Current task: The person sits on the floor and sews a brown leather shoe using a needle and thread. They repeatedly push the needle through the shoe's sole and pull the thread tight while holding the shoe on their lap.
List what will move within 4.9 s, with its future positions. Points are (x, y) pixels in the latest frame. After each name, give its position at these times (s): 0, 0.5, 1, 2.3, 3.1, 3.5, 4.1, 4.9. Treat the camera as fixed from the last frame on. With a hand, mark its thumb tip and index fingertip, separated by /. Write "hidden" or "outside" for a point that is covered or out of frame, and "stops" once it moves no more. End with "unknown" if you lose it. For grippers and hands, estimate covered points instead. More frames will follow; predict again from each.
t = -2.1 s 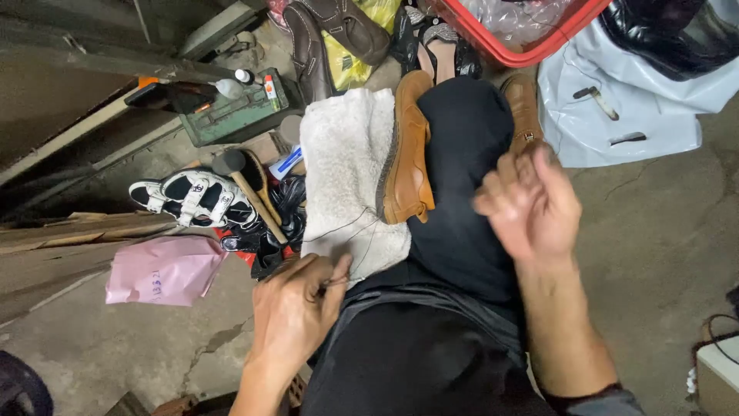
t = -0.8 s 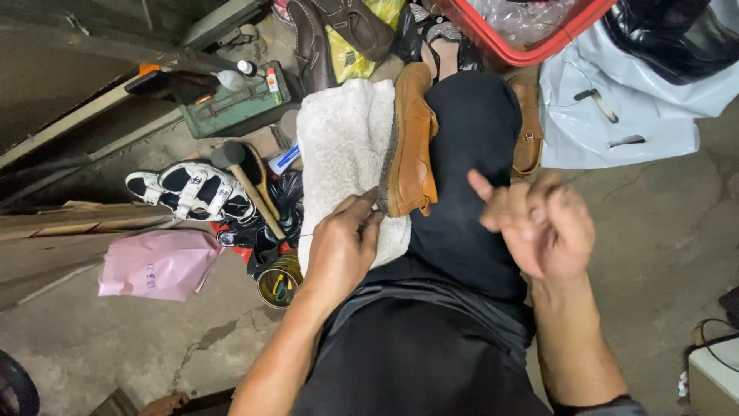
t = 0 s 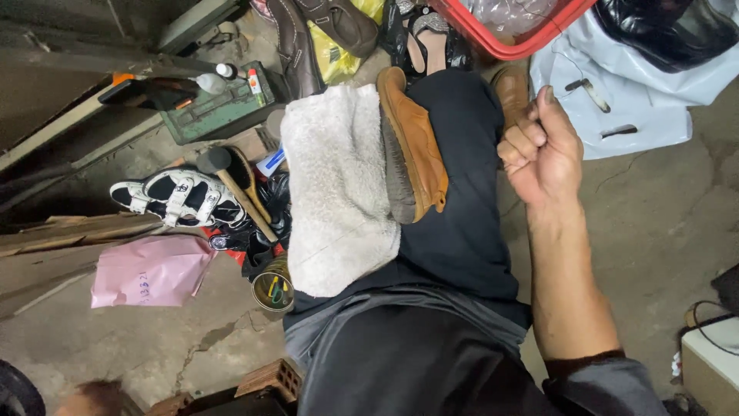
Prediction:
tan leather shoe: (411, 147) (411, 147) (411, 147) (393, 128) stops
sewing awl needle: (370, 243) (378, 259) (382, 251) (347, 190) (366, 191) (372, 184) stops
thin dark thread: (364, 211) (332, 172) (324, 176) (330, 166) stops
left hand: (129, 373)/(112, 353) (376, 249)/(399, 227) (380, 248)/(404, 219) (322, 221)/(339, 193) (339, 223)/(364, 182) (335, 214)/(369, 169) (358, 210)/(373, 179) (357, 203)/(377, 178)
right hand: (547, 90)/(538, 119) (596, 100)/(584, 127) (587, 129)/(581, 151) (378, 191)/(385, 181) (381, 191)/(385, 171) (382, 186)/(385, 165) (387, 186)/(386, 174) (388, 183)/(390, 176)

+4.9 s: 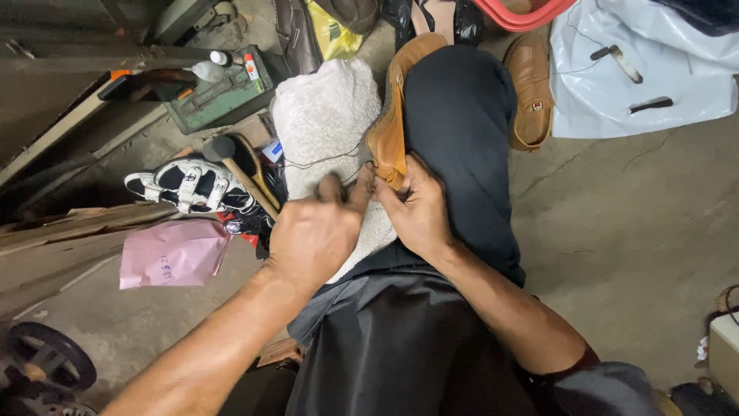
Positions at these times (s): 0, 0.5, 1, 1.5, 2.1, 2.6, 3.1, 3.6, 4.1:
tan leather shoe: (390, 118) (389, 125) (386, 118) (360, 138) (356, 145) (358, 141) (372, 139) (373, 146) (379, 154)
sewing awl needle: (367, 180) (353, 175) (354, 173) (290, 194) (302, 190) (311, 183) (323, 178) (317, 187) (213, 230)
thin dark thread: (323, 159) (323, 159) (304, 192) (278, 235) (295, 224) (314, 213) (326, 208) (334, 209) (315, 201)
left hand: (347, 203)/(368, 176) (346, 193)/(355, 183) (348, 186)/(360, 168) (281, 210)/(295, 196) (297, 196)/(307, 199) (306, 194)/(307, 205) (321, 187)/(320, 197) (338, 190)/(308, 200) (242, 237)/(207, 251)
right hand: (381, 179)/(383, 172) (376, 186)/(383, 184) (375, 183)/(378, 173) (445, 174)/(441, 161) (394, 184)/(381, 176) (347, 168)/(335, 161) (381, 166)/(376, 151) (396, 166)/(380, 165) (423, 175)/(404, 157)

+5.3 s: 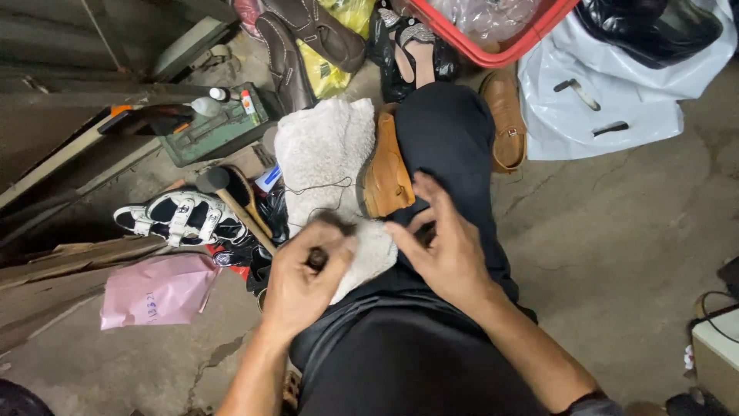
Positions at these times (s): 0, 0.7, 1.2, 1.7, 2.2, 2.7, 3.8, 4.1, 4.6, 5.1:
tan leather shoe: (387, 168) (387, 163) (385, 156) (393, 156) (393, 156) (393, 156) (382, 153) stops
sewing awl needle: (319, 257) (320, 235) (269, 317) (196, 300) (364, 229) (353, 234) (339, 206) (339, 199) (340, 198) (358, 199)
thin dark thread: (321, 186) (302, 198) (315, 230) (330, 208) (302, 230) (304, 241) (339, 193) stops
left hand: (349, 250)/(346, 246) (320, 237)/(328, 241) (303, 318)/(309, 314) (191, 307)/(180, 290) (366, 243)/(382, 213) (344, 246)/(367, 218) (324, 234)/(338, 215) (320, 230)/(336, 210) (317, 238)/(332, 201) (313, 227)/(352, 191)
right hand: (389, 226)/(420, 175) (371, 221)/(382, 205) (375, 211)/(408, 213) (495, 164)/(479, 185) (588, 122)/(584, 139) (572, 144)/(571, 160) (377, 200)/(379, 182) (372, 199)/(375, 180) (365, 205)/(368, 195) (370, 201)/(369, 192)

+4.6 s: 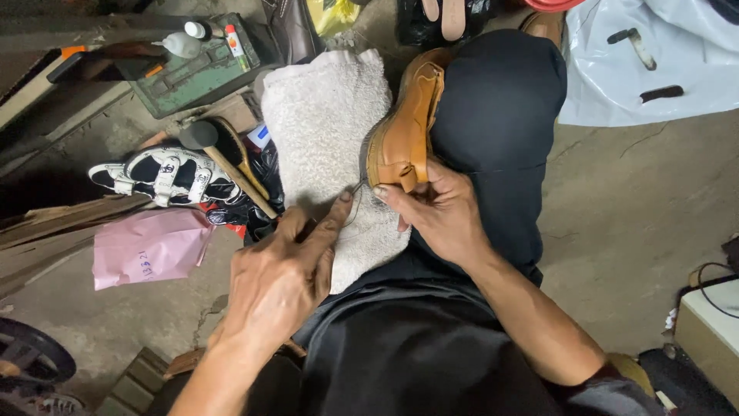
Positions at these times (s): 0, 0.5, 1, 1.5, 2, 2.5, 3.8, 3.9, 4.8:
tan leather shoe: (406, 127) (406, 128) (404, 125) (407, 128) (400, 137) (348, 167) (358, 181) (358, 176) (386, 171)
sewing awl needle: (354, 191) (374, 186) (378, 181) (382, 180) (352, 185) (255, 232) (306, 208) (305, 206) (329, 197)
thin dark thread: (357, 199) (357, 199) (357, 199) (357, 199) (357, 199) (271, 261) (298, 249) (300, 243) (329, 232)
left hand: (326, 237)/(345, 196) (321, 218)/(367, 177) (348, 213)/(372, 178) (365, 202)/(382, 179) (357, 202)/(366, 185) (250, 240)/(259, 229) (298, 212)/(306, 221) (296, 212)/(306, 225) (342, 209)/(312, 213)
right hand: (382, 194)/(385, 181) (389, 191)/(387, 179) (390, 187)/(390, 173) (392, 182)/(388, 172) (379, 202)/(391, 198) (641, 179)/(645, 145) (346, 193)/(342, 199) (350, 193)/(346, 196) (402, 181)/(391, 190)

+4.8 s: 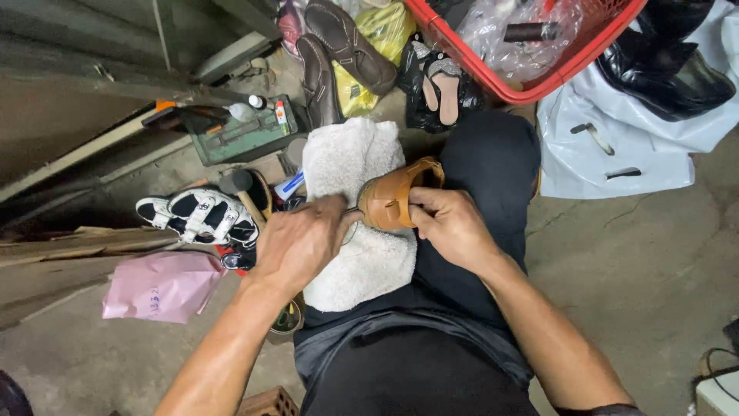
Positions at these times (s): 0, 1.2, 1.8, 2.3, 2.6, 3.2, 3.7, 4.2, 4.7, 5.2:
tan leather shoe: (396, 195) (424, 196) (396, 210) (424, 204) stops
sewing awl needle: (350, 210) (386, 233) (296, 319) (262, 245) (332, 265) (340, 289) (335, 300) (361, 286) (383, 273) (391, 264)
thin dark thread: (349, 235) hidden (348, 256) (345, 240) (359, 235) (363, 248) (367, 259) (376, 242) (347, 223) (347, 216)
left hand: (360, 218)/(334, 225) (407, 233)/(409, 202) (328, 297)/(313, 328) (296, 224)/(278, 219) (341, 268)/(352, 272) (371, 289)/(371, 282) (351, 308)/(351, 310) (159, 364)/(152, 368) (381, 280)/(397, 259) (387, 268)/(402, 250)
right hand: (408, 205)/(399, 213) (728, 294)/(731, 274) (374, 237)/(380, 191) (480, 270)/(470, 271) (560, 182)/(550, 203) (514, 226)/(521, 204) (483, 254)/(480, 268) (554, 168)/(545, 181) (613, 174)/(605, 186) (595, 183)/(593, 195)

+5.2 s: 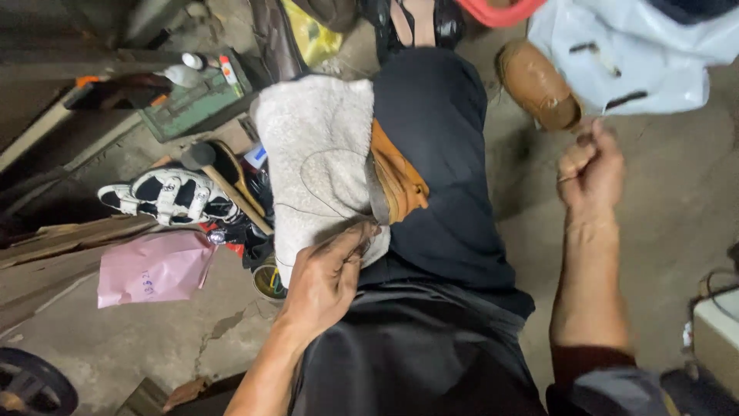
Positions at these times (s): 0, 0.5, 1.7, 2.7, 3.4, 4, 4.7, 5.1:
tan leather shoe: (397, 176) (367, 180) (365, 156) (367, 163) (373, 153) (377, 151) (358, 156) (329, 182)
sewing awl needle: (359, 246) (229, 252) (316, 204) (335, 203) (346, 182) (347, 176) (304, 175) (255, 202)
thin dark thread: (323, 185) (308, 185) (308, 185) (308, 185) (308, 185) hidden hidden hidden
left hand: (354, 252)/(371, 228) (246, 262)/(233, 232) (285, 247)/(302, 216) (275, 250)/(333, 191) (297, 217)/(344, 172) (334, 198)/(344, 203) (295, 194)/(298, 196) (241, 210)/(258, 200)
right hand: (595, 122)/(592, 137) (376, 223)/(401, 223) (355, 208)/(356, 189) (350, 207)/(354, 190) (360, 189)/(357, 179) (357, 183)/(360, 173) (373, 195)/(373, 170) (550, 178)/(560, 165)

